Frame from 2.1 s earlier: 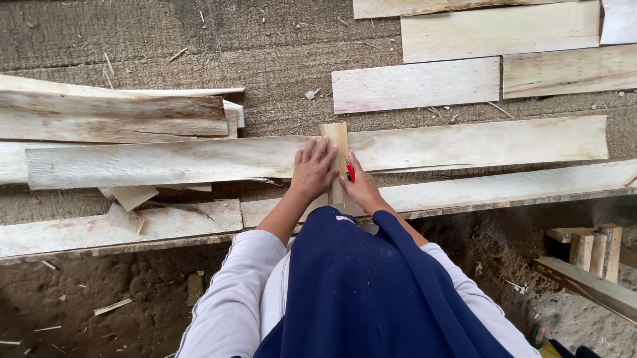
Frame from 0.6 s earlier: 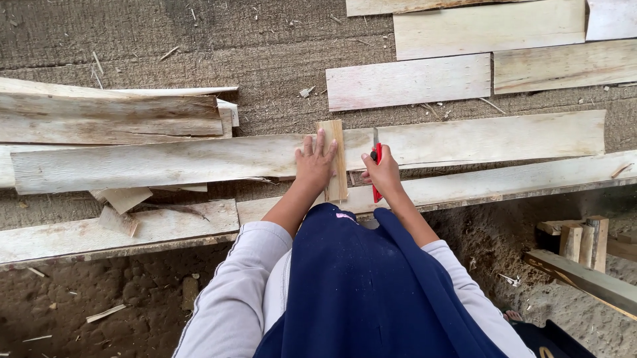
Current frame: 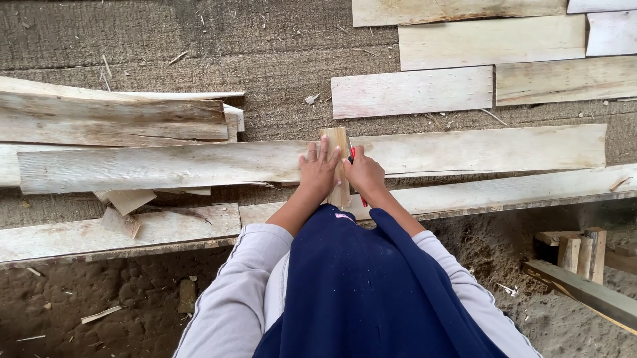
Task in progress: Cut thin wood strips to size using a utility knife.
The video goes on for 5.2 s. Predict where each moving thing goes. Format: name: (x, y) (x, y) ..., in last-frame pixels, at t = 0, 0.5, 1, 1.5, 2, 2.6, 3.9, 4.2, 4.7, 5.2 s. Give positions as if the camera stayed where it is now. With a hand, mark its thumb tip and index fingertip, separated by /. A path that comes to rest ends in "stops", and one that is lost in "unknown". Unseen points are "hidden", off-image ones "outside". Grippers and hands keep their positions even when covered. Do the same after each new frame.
red utility knife: (356, 171) (356, 176) (357, 190) (356, 206) (355, 175) (355, 181) (374, 199) (398, 184) (413, 185) (416, 182)
right hand: (342, 161)/(355, 159) (343, 159)/(354, 156) (344, 176)/(355, 173) (343, 207)/(355, 202) (344, 164)/(356, 162) (344, 168)/(355, 165) (365, 193)/(372, 190) (392, 172)/(410, 174) (406, 172)/(433, 179) (406, 170)/(421, 169)

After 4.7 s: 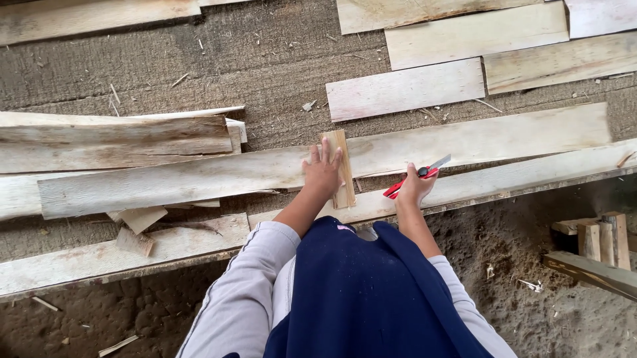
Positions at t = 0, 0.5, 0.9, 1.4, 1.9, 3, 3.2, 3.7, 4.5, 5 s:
red utility knife: (416, 177) (418, 171) (422, 173) (431, 169) (419, 174) (379, 184) (379, 191) (373, 211) stops
pale thin wood strip: (478, 139) (478, 139) (478, 139) (478, 139) (478, 139) (466, 146) (465, 144) (466, 145) (469, 143) (473, 136)
left hand: (342, 182)/(339, 151) (342, 182)/(338, 151) (343, 182)/(339, 150) (340, 178)/(339, 147) (355, 178)/(358, 182) (353, 178)/(354, 176) (353, 178)/(355, 178) (355, 181)/(355, 181) (352, 180)/(353, 181) (358, 186)/(353, 186)
right hand: (408, 165)/(435, 170) (407, 160)/(421, 159) (408, 163)/(421, 167) (420, 156)/(433, 159) (407, 166)/(416, 161) (366, 179)/(370, 171) (370, 183)/(369, 177) (365, 187)/(360, 181) stops

